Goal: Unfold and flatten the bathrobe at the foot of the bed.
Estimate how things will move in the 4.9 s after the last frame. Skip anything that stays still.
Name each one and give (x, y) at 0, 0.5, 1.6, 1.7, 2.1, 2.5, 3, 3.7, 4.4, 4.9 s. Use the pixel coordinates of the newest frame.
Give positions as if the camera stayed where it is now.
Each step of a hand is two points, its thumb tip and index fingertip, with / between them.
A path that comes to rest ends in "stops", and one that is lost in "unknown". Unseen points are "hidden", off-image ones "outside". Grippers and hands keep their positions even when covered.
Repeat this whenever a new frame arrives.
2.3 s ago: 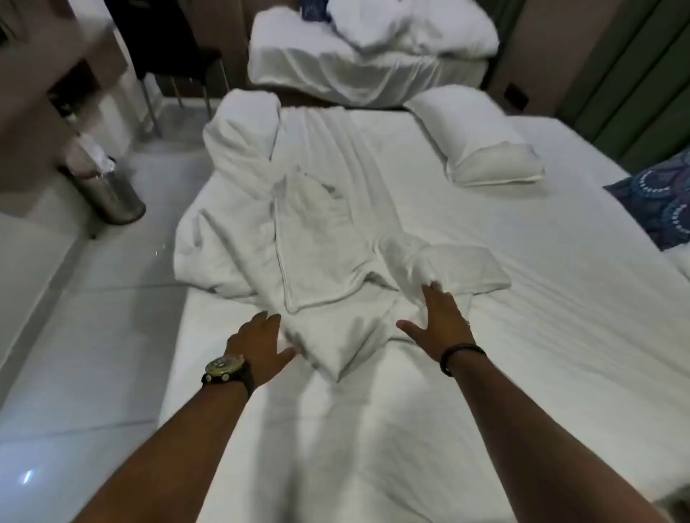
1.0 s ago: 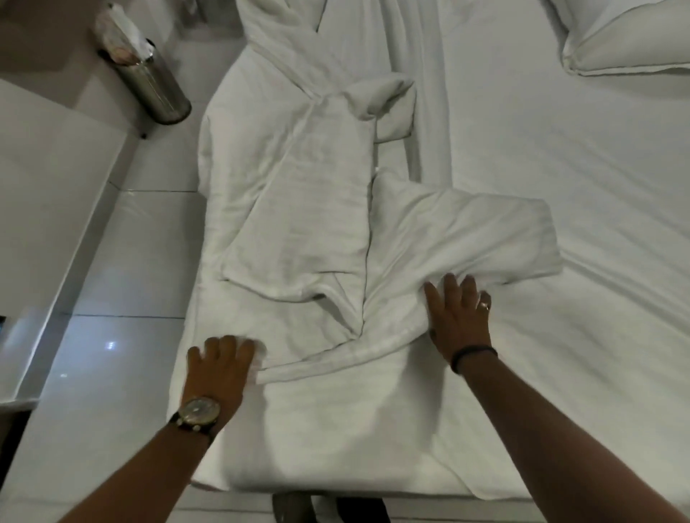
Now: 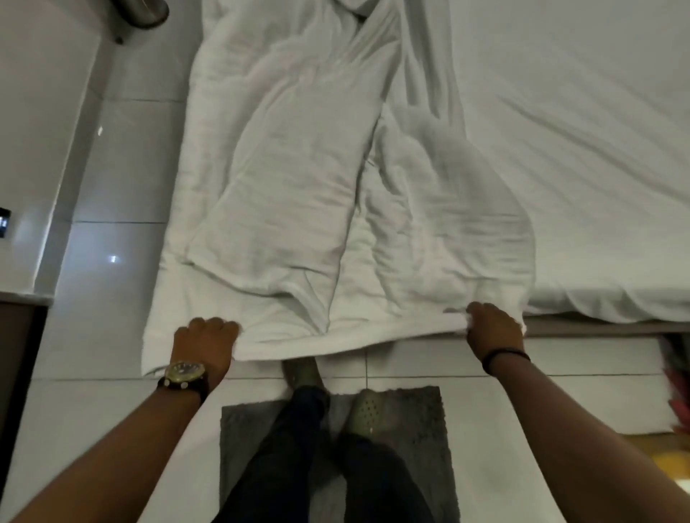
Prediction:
white bathrobe: (329, 189) (324, 243) (313, 233) (312, 233) (308, 227) (326, 210) (315, 191) (367, 193) (390, 191) (360, 174)
left hand: (218, 347)/(228, 337) (193, 404)/(204, 384) (228, 403)/(227, 391) (221, 416)/(222, 403) (210, 428)/(221, 408) (224, 408)/(215, 358) (323, 304)/(319, 259) (408, 309)/(389, 246) (441, 301)/(420, 241) (396, 287)/(379, 231)
right hand: (476, 324)/(472, 321) (507, 388)/(511, 386) (259, 342)/(277, 277) (259, 316)/(258, 268) (306, 287)/(309, 265) (255, 281)/(248, 262) (448, 360)/(449, 336) (521, 252)/(545, 263) (426, 215)/(449, 206) (456, 206)/(475, 210)

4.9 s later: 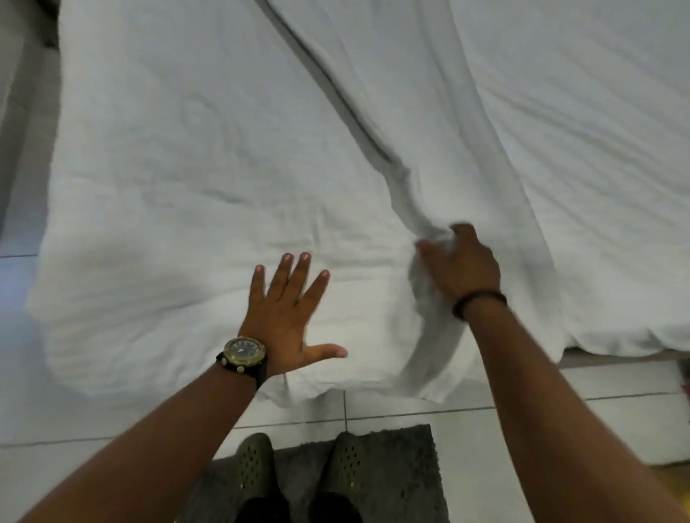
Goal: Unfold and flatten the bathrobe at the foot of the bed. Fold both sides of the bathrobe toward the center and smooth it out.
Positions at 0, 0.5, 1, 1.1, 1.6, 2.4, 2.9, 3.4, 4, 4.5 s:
white bathrobe: (286, 199) (324, 205) (337, 222) (340, 222) (326, 219) (286, 306) (275, 232) (291, 186) (269, 136) (294, 35)
left hand: (344, 352)/(322, 272) (369, 342)/(350, 266) (383, 350)/(357, 272) (383, 358)/(354, 280) (327, 336)/(271, 278) (113, 437)/(79, 442) (261, 326)/(248, 282) (266, 327)/(242, 265) (321, 218)/(300, 174) (375, 69)/(348, 18)
right hand: (422, 235)/(448, 236) (532, 223)/(544, 247) (549, 322)/(557, 340) (533, 329)/(565, 328) (528, 343)/(524, 362) (503, 441)/(520, 429) (272, 309)/(275, 278) (358, 279)/(384, 244) (418, 190)/(435, 164) (417, 47)/(446, 26)

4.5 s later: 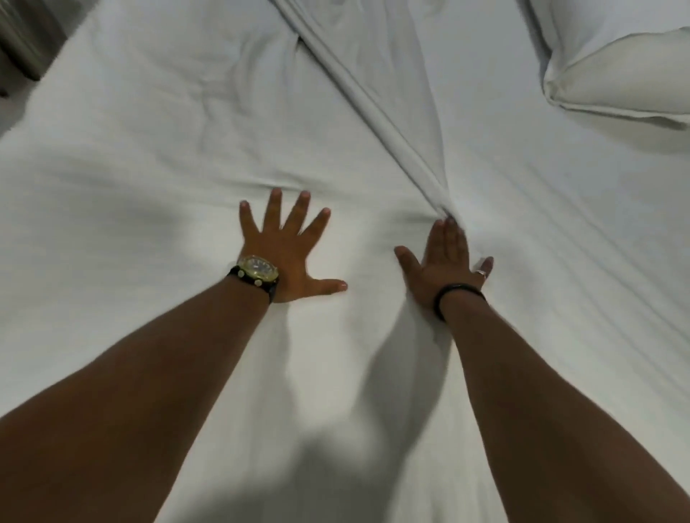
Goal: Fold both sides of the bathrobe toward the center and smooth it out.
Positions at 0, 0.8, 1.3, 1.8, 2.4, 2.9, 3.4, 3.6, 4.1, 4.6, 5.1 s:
white bathrobe: (248, 216) (285, 169) (298, 159) (305, 173) (209, 351) (179, 397) (164, 340) (158, 298) (224, 289) (238, 199) (247, 62)
left hand: (346, 280)/(322, 204) (342, 270)/(312, 205) (342, 270)/(313, 204) (339, 267)/(315, 198) (174, 376)/(209, 304) (68, 364)/(91, 280) (57, 366)/(92, 281) (24, 360)/(89, 280) (95, 263)/(175, 217) (118, 118)/(183, 108) outside/(175, 12)
right hand: (403, 250)/(441, 225) (443, 100)/(457, 91) (407, 136)/(441, 121) (431, 193)/(464, 178) (178, 480)/(239, 433) outside outside (83, 425)/(155, 454) (128, 357)/(180, 380) (105, 401)/(146, 458) (41, 95)/(91, 102)

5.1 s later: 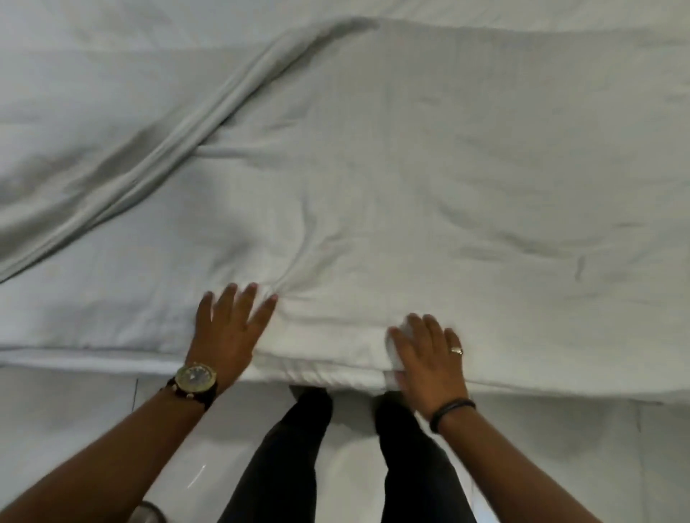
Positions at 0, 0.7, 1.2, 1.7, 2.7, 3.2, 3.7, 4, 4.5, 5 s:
white bathrobe: (345, 210) (349, 221) (334, 225) (291, 173) (375, 147) (358, 161) (212, 190) (169, 175) (102, 151) (95, 146)
left hand: (244, 335)/(262, 299) (307, 346)/(285, 299) (308, 324)/(307, 268) (271, 116)/(258, 64) (327, 115)/(312, 57) (331, 109)/(313, 59) (196, 258)/(200, 219) (66, 194)/(105, 162) (6, 73)/(17, 52) (15, 54)/outside
right hand: (407, 383)/(400, 346) (388, 349)/(402, 317) (320, 248)/(334, 213) (308, 108)/(323, 74) (365, 90)/(380, 64) (459, 82)/(493, 74) (238, 209)/(264, 194) (138, 151)/(146, 124) (66, 87)/(78, 50) (86, 40)/(137, 49)

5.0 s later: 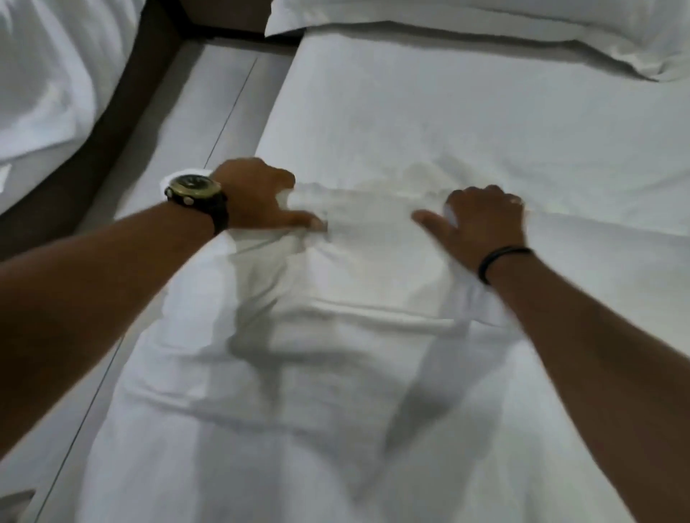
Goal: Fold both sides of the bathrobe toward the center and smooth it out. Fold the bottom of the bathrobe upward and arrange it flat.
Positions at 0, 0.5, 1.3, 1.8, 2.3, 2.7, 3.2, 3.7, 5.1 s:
white bathrobe: (377, 350) (381, 323) (390, 412) (416, 491) outside outside outside (330, 493) (241, 418)
left hand: (316, 220)/(278, 199) (330, 184)/(295, 180) (351, 284)/(319, 229) outside outside outside outside outside/(287, 440) (184, 230)/(203, 224)
right hand: (414, 215)/(451, 218) (428, 188)/(448, 187) (420, 321)/(469, 287) outside outside outside outside outside outside

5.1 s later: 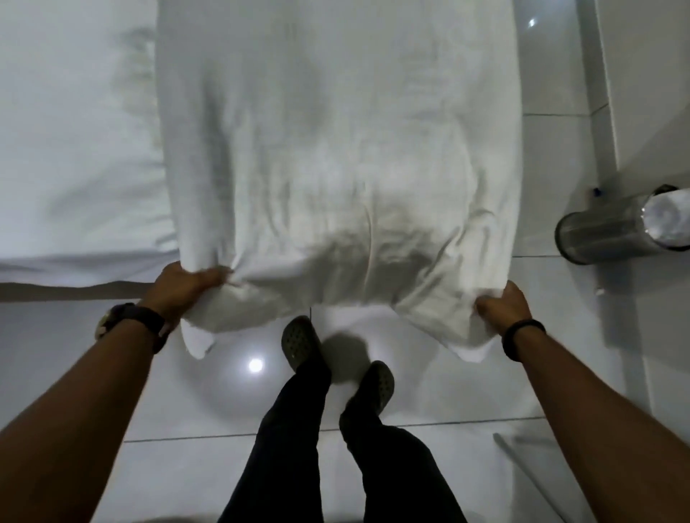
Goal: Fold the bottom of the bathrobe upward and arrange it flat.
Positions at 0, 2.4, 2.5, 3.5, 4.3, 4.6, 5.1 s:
white bathrobe: (345, 162) hidden (217, 122) (292, 31) (304, 24) (303, 29) (304, 82)

